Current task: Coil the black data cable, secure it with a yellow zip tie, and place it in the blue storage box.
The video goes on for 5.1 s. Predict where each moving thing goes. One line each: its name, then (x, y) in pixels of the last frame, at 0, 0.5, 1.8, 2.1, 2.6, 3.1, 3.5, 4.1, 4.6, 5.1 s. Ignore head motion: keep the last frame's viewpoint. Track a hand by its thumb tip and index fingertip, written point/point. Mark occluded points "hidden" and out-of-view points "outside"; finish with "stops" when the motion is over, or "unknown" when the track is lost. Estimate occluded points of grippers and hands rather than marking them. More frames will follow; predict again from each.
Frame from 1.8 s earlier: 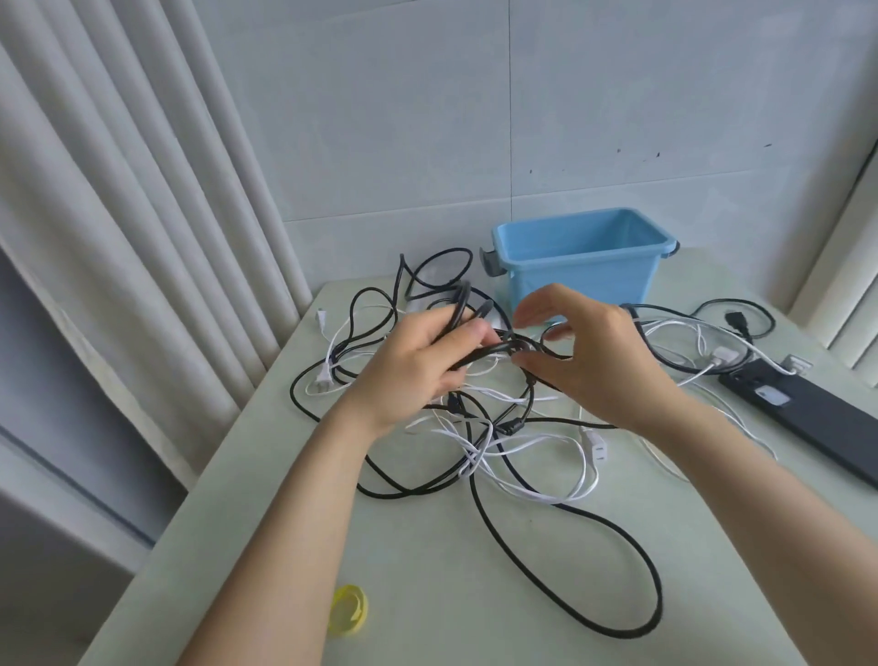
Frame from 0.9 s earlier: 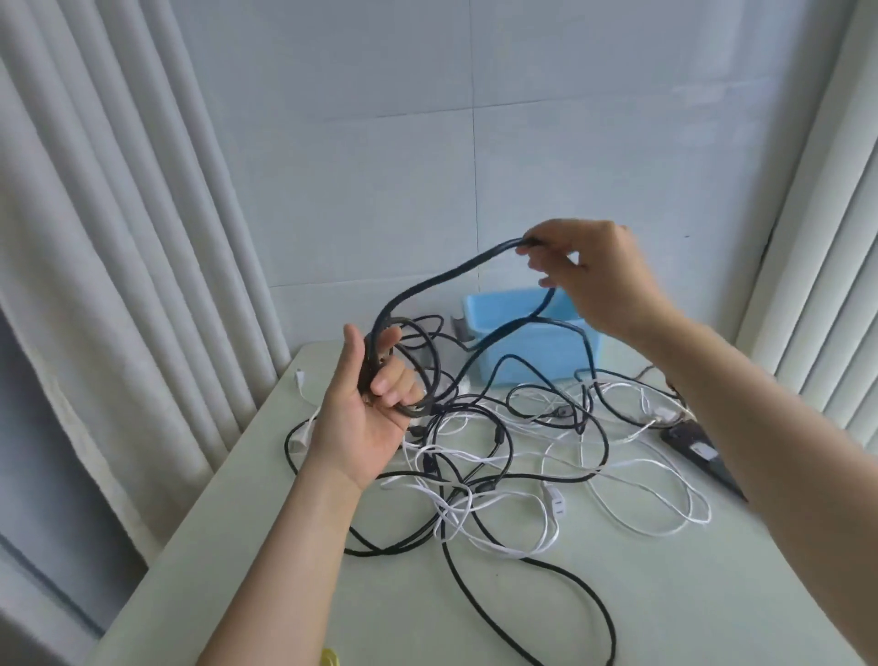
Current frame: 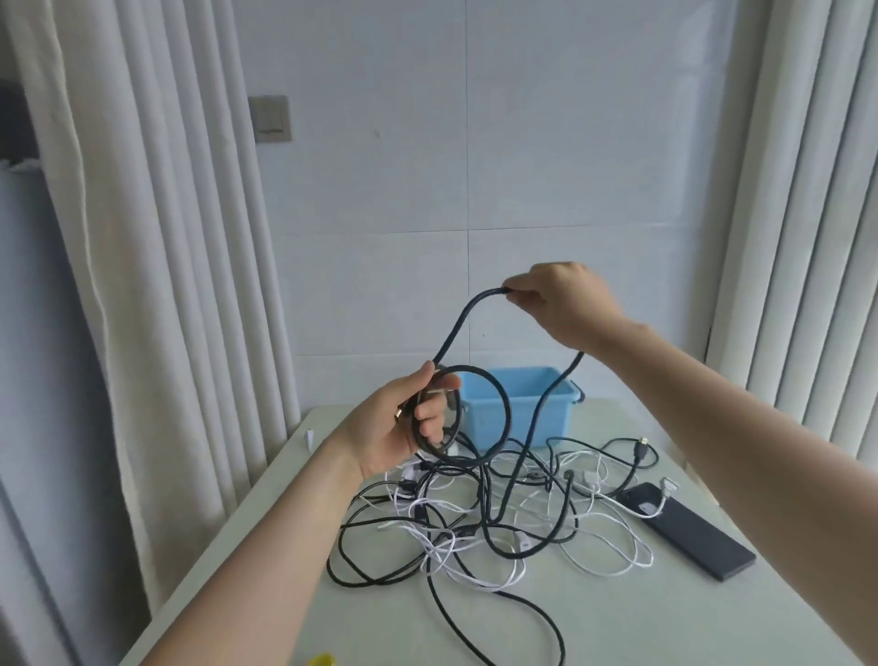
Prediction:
thick black data cable: (453, 398) (431, 414) (398, 453) (396, 433) (429, 447) (462, 443) (462, 442) (444, 454) (468, 472) (441, 457)
left hand: (434, 366)/(462, 387) (397, 391)/(410, 403) (383, 421)/(390, 443) (377, 398)/(383, 406) (435, 412)/(452, 410) (445, 415)/(470, 442) (447, 415)/(462, 439) (421, 473)/(428, 459) (440, 452)/(466, 461) (414, 413)/(407, 441)
right hand: (511, 289)/(512, 296) (533, 403)/(531, 401) (519, 410)/(546, 413) (502, 408)/(519, 423) (450, 465)/(449, 456) (480, 428)/(452, 404) (450, 448)/(431, 422) (444, 457)/(439, 405) (465, 439)/(462, 442) (469, 469)/(460, 435)

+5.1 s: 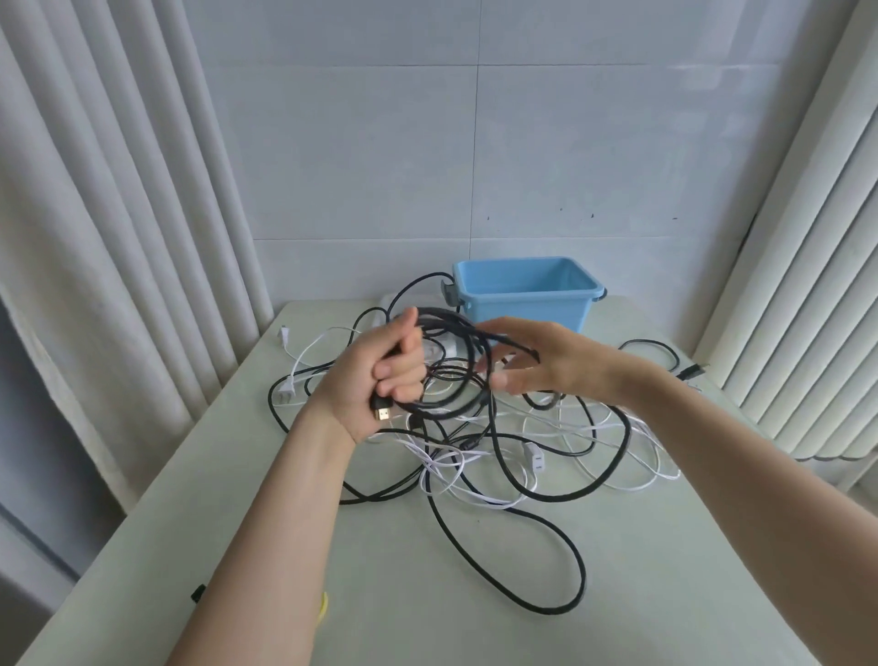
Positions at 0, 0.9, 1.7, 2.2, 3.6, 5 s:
thick black data cable: (450, 364) (383, 316) (391, 319) (344, 312) (375, 212) (309, 264)
left hand: (415, 308)/(406, 345) (324, 280)/(351, 298) (357, 289)/(367, 286) (281, 286)/(293, 278) (432, 234)/(425, 249) (334, 201)/(333, 231)
right hand: (484, 378)/(472, 336) (579, 219)/(564, 229) (513, 249)/(491, 251) (515, 287)/(502, 296) (498, 451)/(469, 452) (631, 323)/(619, 320)

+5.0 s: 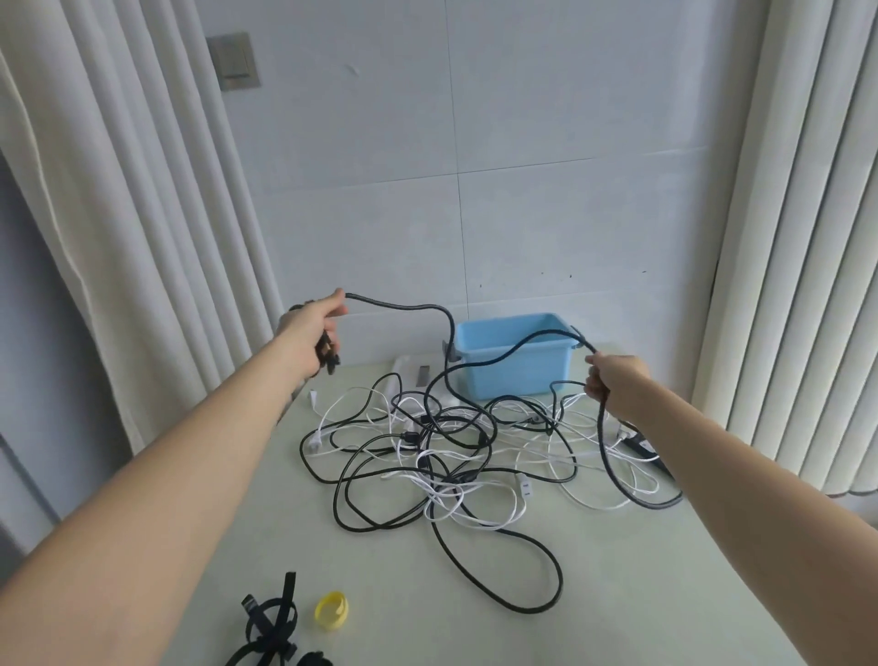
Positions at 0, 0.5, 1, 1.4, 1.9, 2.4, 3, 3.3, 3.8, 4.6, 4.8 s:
thick black data cable: (329, 336) (384, 264) (428, 351) (393, 317) (370, 311) (445, 386) (402, 403) (384, 415) (395, 417) (467, 428) (459, 418)
left hand: (346, 290)/(346, 311) (406, 231)/(390, 251) (408, 299)/(412, 325) (348, 273)/(357, 287) (393, 300)/(396, 307) (447, 359)/(460, 387) (367, 363)/(370, 373) (360, 372)/(362, 385) (371, 371)/(377, 382) (453, 398)/(459, 406) (440, 388)/(449, 396)
right hand: (594, 364)/(585, 363) (495, 315)/(489, 313) (505, 269)/(511, 287) (473, 407)/(466, 405) (469, 420)/(452, 420) (482, 358)/(497, 362) (485, 415)/(490, 443) (518, 494)/(502, 502) (524, 562)/(515, 553) (588, 333)/(571, 340) (592, 341)/(587, 362)

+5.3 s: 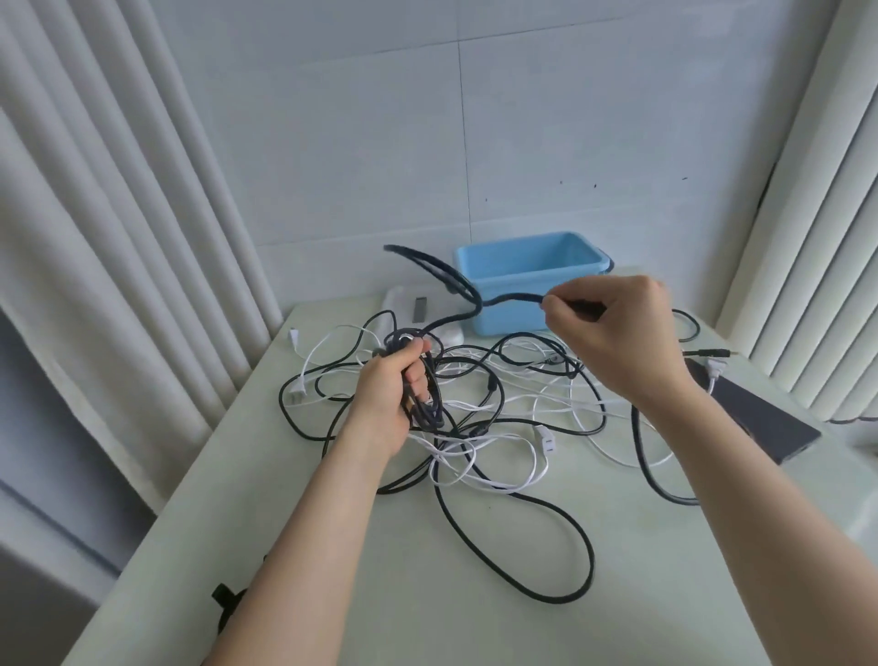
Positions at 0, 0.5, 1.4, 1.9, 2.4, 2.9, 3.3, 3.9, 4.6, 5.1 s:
thick black data cable: (418, 373) (409, 339) (428, 340) (425, 380) (397, 338) (466, 389) (479, 409) (487, 399) (478, 390) (366, 335)
left hand: (420, 344)/(429, 351) (433, 347)/(437, 364) (359, 287)/(420, 315) (419, 342)/(413, 354) (433, 332)/(443, 352) (489, 363)/(480, 405) (481, 387)/(522, 397) (472, 405)/(492, 386) (461, 353)/(464, 372) (314, 304)/(324, 320)
right hand: (556, 305)/(551, 324) (494, 333)/(517, 296) (509, 340)/(482, 298) (697, 283)/(681, 282) (510, 403)/(502, 407) (470, 380)/(498, 340) (500, 425)/(465, 338) (503, 379)/(489, 329) (491, 367)/(479, 339) (560, 348)/(572, 353)

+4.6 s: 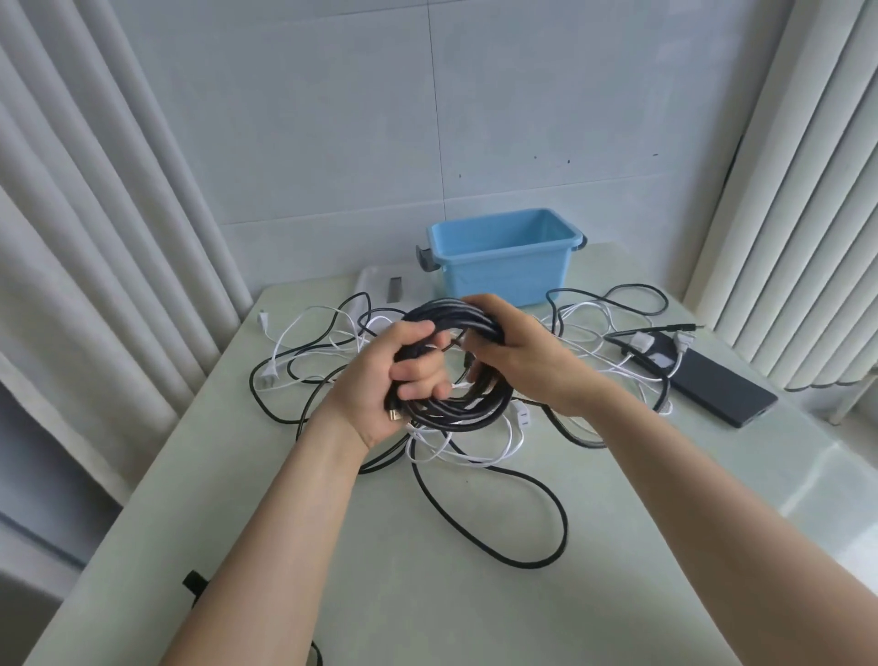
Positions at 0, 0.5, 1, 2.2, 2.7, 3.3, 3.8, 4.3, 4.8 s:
thick black data cable: (456, 364) (340, 310) (389, 302) (330, 298) (469, 358) (472, 364) (444, 344) (434, 350) (452, 375)
left hand: (437, 325)/(440, 345) (283, 279)/(295, 295) (425, 310)/(439, 302) (352, 271)/(369, 286) (475, 314)/(467, 355) (453, 340)/(463, 362) (443, 366)/(463, 336) (433, 350)/(454, 320) (438, 339)/(427, 307)
right hand: (468, 341)/(456, 313) (537, 322)/(548, 327) (450, 351)/(453, 326) (470, 377)/(449, 369) (460, 347)/(505, 314) (457, 329)/(443, 275) (417, 351)/(411, 311) (410, 378)/(421, 292) (477, 310)/(442, 328)

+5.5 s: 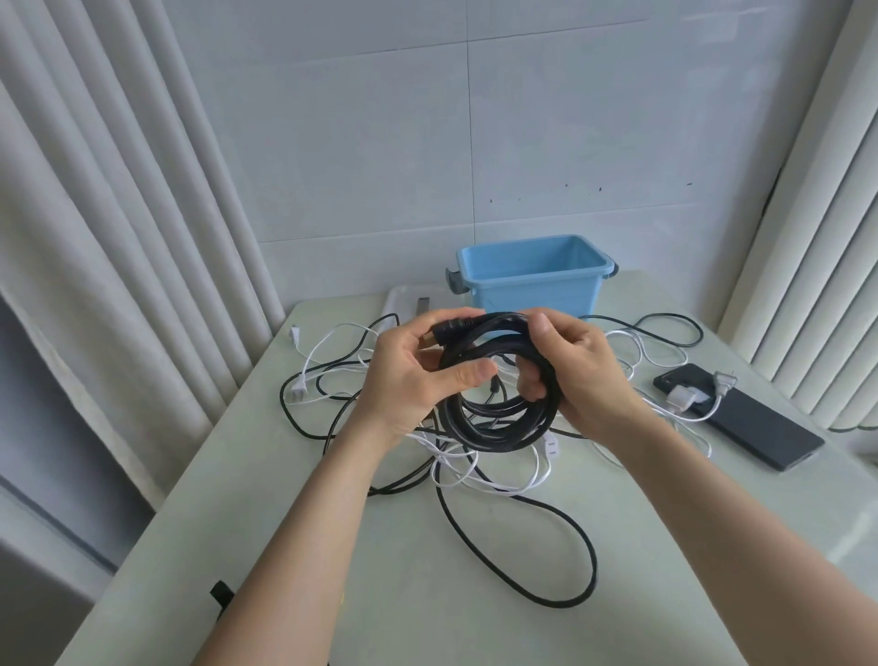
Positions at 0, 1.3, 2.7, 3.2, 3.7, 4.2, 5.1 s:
thick black data cable: (497, 382) (508, 347) (429, 535) (436, 539) (499, 430) (574, 419) (571, 424)
yellow cable tie: (335, 597) (335, 597) (335, 597) (346, 557) (483, 452) (541, 433) (545, 448)
left hand: (495, 368)/(482, 315) (497, 332)/(482, 362) (310, 606)/(324, 583) (339, 570)/(345, 551) (463, 455)/(480, 454) (523, 425)/(545, 428) (531, 447)/(541, 442)
right hand: (524, 309)/(499, 333) (519, 346)/(546, 380) (426, 523)/(452, 542) (434, 518)/(466, 552) (488, 434)/(493, 440) (555, 438)/(569, 435) (550, 457)/(573, 447)

